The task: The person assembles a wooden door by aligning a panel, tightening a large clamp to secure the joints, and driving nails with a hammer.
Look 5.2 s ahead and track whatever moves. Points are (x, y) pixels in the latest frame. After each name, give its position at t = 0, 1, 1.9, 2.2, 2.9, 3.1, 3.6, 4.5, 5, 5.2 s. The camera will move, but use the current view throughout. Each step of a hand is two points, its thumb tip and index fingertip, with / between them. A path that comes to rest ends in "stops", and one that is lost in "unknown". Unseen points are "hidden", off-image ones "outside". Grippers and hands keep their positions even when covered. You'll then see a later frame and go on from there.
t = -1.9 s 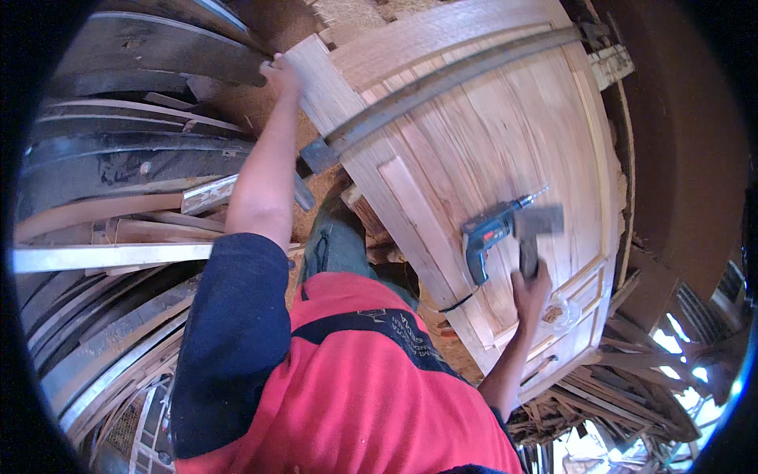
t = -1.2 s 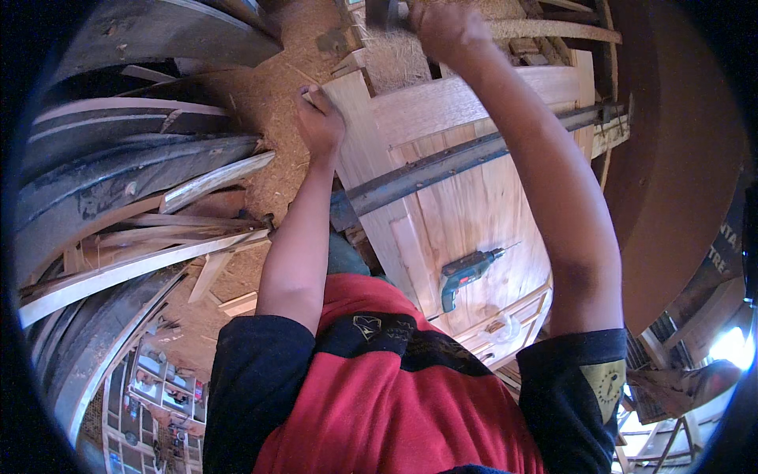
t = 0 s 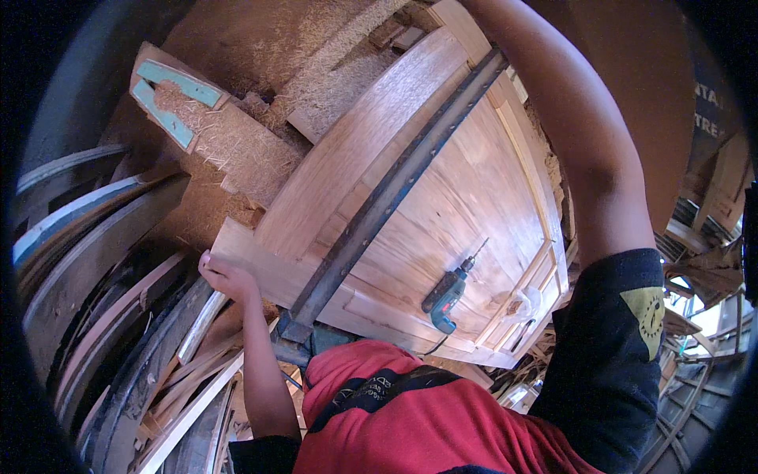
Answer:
hatchet with dark handle: hidden hidden (424, 22) (424, 23) (426, 25) (426, 25) (369, 56) (232, 176) (317, 51) (413, 31)
right hand: outside (471, 0)/outside (462, 7)/(454, 6) outside (446, 4)/outside (445, 11)/(438, 1) (428, 11)/outside (278, 164)/(262, 158) (372, 54)/(370, 43) (443, 33)/(437, 18)

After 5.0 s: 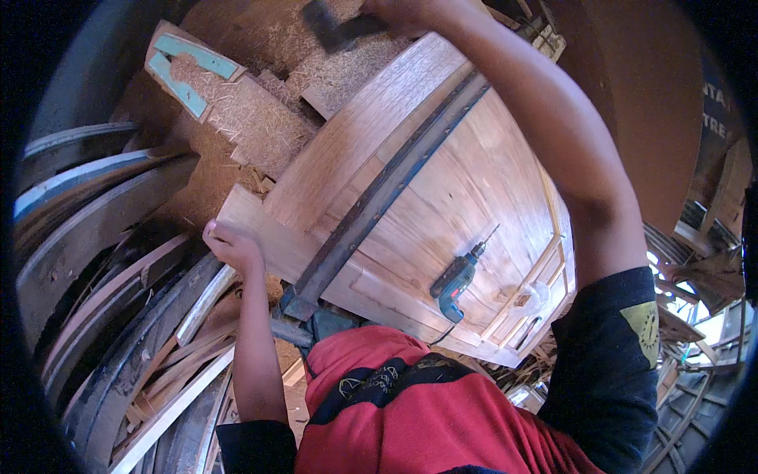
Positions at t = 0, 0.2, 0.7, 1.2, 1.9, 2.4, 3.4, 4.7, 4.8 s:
hatchet with dark handle: (335, 27) (429, 15) (425, 184) (394, 304) (392, 291) stops
blue corded electric drill: (457, 278) (457, 278) (457, 278) (457, 278) (457, 278) (457, 278) (457, 278) (466, 287) (469, 296)
long steel bar clamp: (397, 178) (397, 178) (397, 178) (397, 178) (351, 116) (361, 141) (350, 195) (385, 211) (410, 194)
left hand: (213, 224)/(213, 221) (213, 220)/(213, 217) (213, 217)/(212, 216) (199, 271)/(199, 265) (220, 297)/(236, 288) (204, 265)/(222, 266) (223, 359)/(232, 352) (293, 380)/(289, 365) (296, 382)/(293, 363)
right hand: (389, 31)/(387, 21) (459, 17)/(453, 3) (441, 238)/(448, 211) (403, 336)/(411, 312) (410, 327)/(418, 312) (418, 335)/(424, 323) (411, 341)/(414, 331) (451, 321)/(465, 306) (457, 336)/(462, 324)

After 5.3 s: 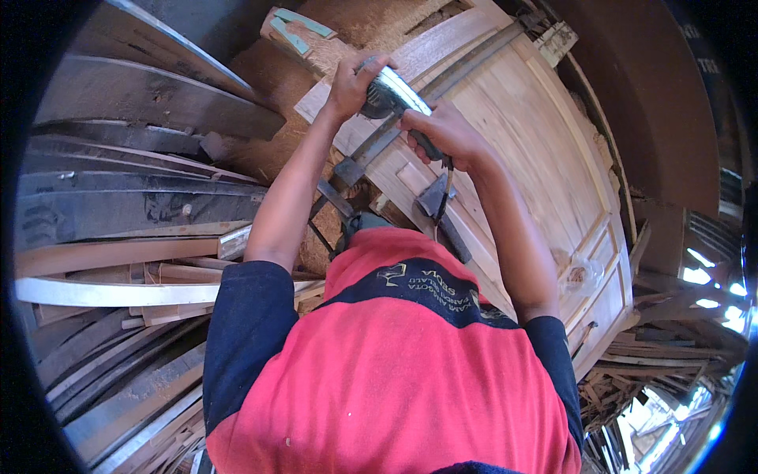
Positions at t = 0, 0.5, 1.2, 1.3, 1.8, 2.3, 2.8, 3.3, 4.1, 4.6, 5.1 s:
blue corded electric drill: (393, 97) (384, 92) (378, 92) (379, 91) (376, 94) (375, 96) (373, 98) (374, 99) (364, 72) (359, 72) (354, 73)
left hand: (382, 60)/(392, 70) (368, 58)/(377, 73) (358, 59)/(373, 71) (358, 60)/(372, 71) (356, 65)/(369, 74) (356, 66)/(368, 76) (355, 69)/(367, 74) (353, 70)/(362, 82) (342, 38)/(354, 43) (338, 40)/(348, 52) (331, 44)/(345, 51)
right hand: (402, 121)/(405, 132) (387, 112)/(395, 125) (385, 113)/(395, 123) (385, 113)/(396, 123) (384, 115)/(393, 122) (383, 115)/(392, 124) (382, 116)/(391, 125) (382, 116)/(392, 126) (368, 84)/(375, 96) (366, 83)/(374, 96) (359, 84)/(367, 97)

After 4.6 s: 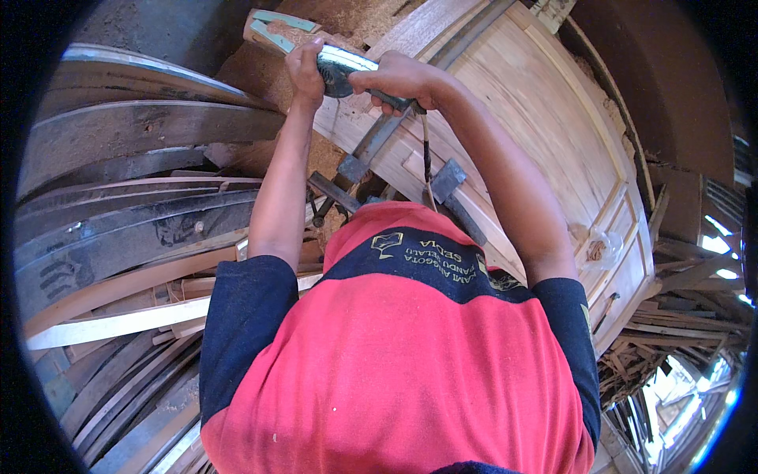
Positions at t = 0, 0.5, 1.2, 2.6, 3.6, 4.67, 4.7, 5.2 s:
blue corded electric drill: (345, 70) (339, 72) (339, 76) (379, 45) outside outside outside outside
left hand: (317, 41)/(330, 50) (310, 46)/(327, 50) (309, 52)/(329, 56) (347, 7)/(362, 18) (410, 53)/(401, 34) stops
right hand: (351, 84)/(363, 95) (344, 87)/(356, 97) (344, 92)/(357, 101) (389, 71)/(398, 83) outside outside stops

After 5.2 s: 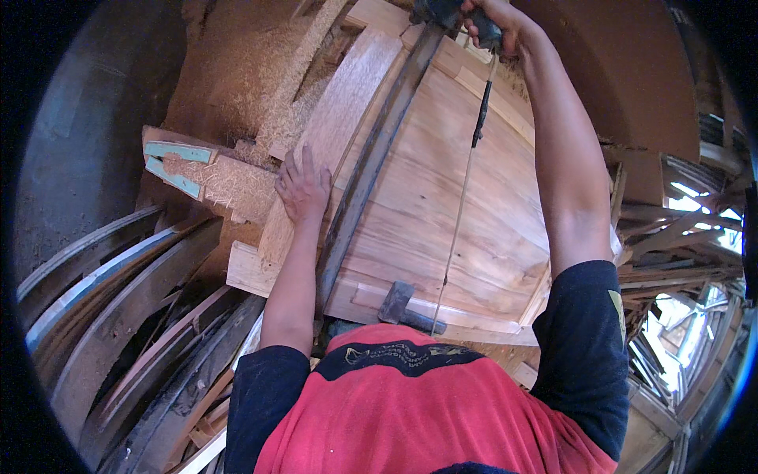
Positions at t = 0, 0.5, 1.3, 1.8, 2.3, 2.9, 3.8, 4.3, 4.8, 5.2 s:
blue corded electric drill: (448, 11) (438, 10) (425, 11) outside outside outside outside outside (413, 1) outside
right hand: (462, 4)/(462, 11) (449, 7)/(450, 16) (434, 19)/(439, 28) outside/(462, 13) outside/(450, 8) outside/(452, 8) outside/(449, 5) outside/(443, 7) (426, 9)/(429, 16) (432, 1)/(434, 10)

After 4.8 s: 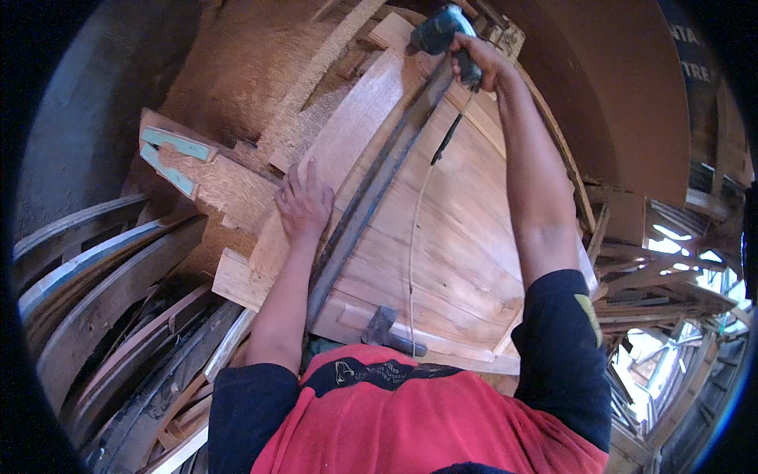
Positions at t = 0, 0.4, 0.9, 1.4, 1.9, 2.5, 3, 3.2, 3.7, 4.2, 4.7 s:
blue corded electric drill: (443, 31) (447, 27) (622, 191) outside (531, 424) (514, 336) (513, 336) (518, 342) stops
left hand: (327, 186)/(310, 159) (327, 186)/(310, 159) (329, 184)/(312, 157) (312, 184)/(299, 158) (361, 283)/(354, 263) (372, 358)/(367, 342) (384, 357)/(378, 341) (382, 350)/(373, 335) (378, 343)/(371, 330) (357, 351)/(349, 344) (359, 365)/(351, 360)
right hand: (455, 42)/(457, 49) (464, 35)/(463, 45) (645, 248)/(634, 253) (565, 473)/outside (525, 428)/(539, 432) (499, 355)/(520, 350) (499, 356)/(516, 352) (504, 355)/(517, 353) (468, 354)/(474, 347) (523, 299)/(526, 296) (530, 295)/(530, 295)

